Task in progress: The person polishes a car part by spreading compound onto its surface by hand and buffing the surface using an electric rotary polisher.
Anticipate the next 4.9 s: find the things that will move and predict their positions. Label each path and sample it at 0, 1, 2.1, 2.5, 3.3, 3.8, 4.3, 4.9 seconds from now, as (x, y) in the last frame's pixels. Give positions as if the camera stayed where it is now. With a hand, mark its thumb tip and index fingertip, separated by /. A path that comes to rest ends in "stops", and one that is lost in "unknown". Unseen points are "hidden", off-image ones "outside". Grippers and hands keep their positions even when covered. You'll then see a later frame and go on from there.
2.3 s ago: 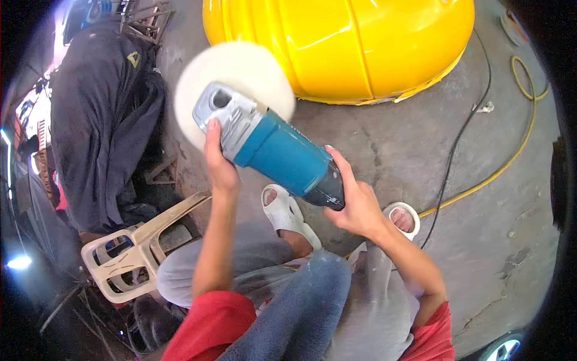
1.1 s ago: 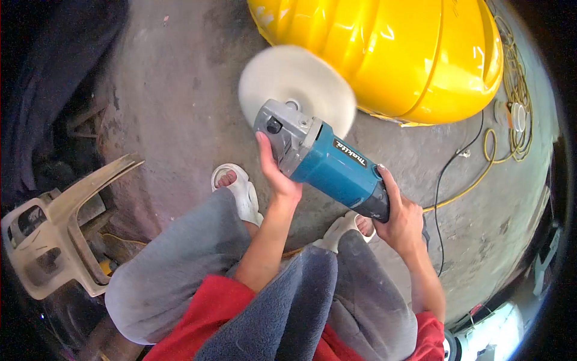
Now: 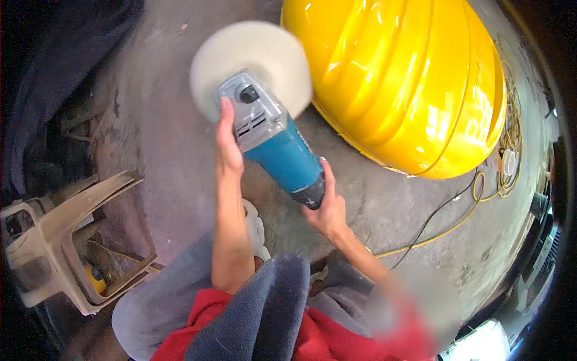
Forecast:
teal rotary polisher with white pad: (269, 135) (264, 89) (248, 92) (245, 97) (272, 70) (272, 11) (275, 138) (283, 147)
left hand: (220, 98)/(248, 93) (215, 26)/(239, 32) (205, 65)/(234, 62) (205, 67)/(233, 64) outside/(267, 9) outside (219, 105)/(243, 92) (291, 98)/(283, 117)
right hand: (304, 203)/(327, 159) (294, 185)/(326, 132) (293, 176)/(315, 117) (281, 175)/(314, 125) (279, 184)/(332, 128) (281, 131)/(333, 82) (316, 213)/(338, 160) (278, 222)/(307, 172)

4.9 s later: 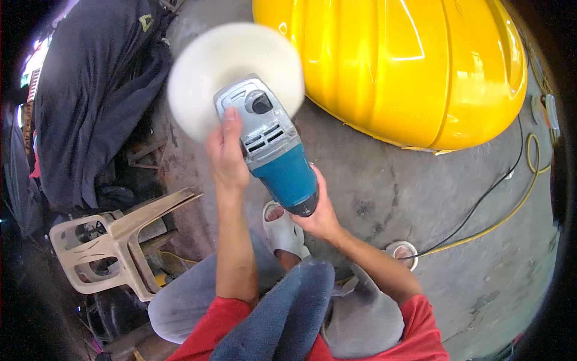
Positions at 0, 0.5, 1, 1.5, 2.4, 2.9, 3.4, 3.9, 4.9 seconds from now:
teal rotary polisher with white pad: (266, 144) (270, 138) (286, 186) (317, 181) (284, 168) (318, 169) (352, 199) (376, 222) (346, 199)
left hand: (228, 108)/(250, 121) (227, 100)/(246, 112) (233, 172)/(255, 150) (260, 163)/(289, 143) (239, 152)/(266, 143) (260, 163)/(293, 145) (303, 188)/(323, 171) (329, 205)/(354, 189) (295, 185)/(323, 167)
right hand: (290, 214)/(314, 166) (287, 211)/(314, 161) (357, 243)/(356, 187) (380, 246)/(389, 192) (329, 227)/(341, 180) (370, 220)/(382, 173) (403, 250)/(410, 206) (427, 283)/(437, 237) (420, 264)/(419, 207)

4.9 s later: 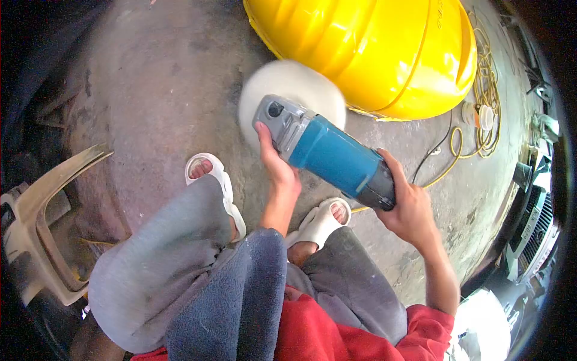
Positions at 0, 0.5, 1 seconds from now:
teal rotary polisher with white pad: (311, 142) (296, 136) (339, 73)
left hand: (255, 123)/(279, 111) (251, 118)/(265, 109) (333, 21)/(324, 38)
right hand: (383, 206)/(385, 153) (343, 189)/(353, 148) (355, 181)/(384, 127)

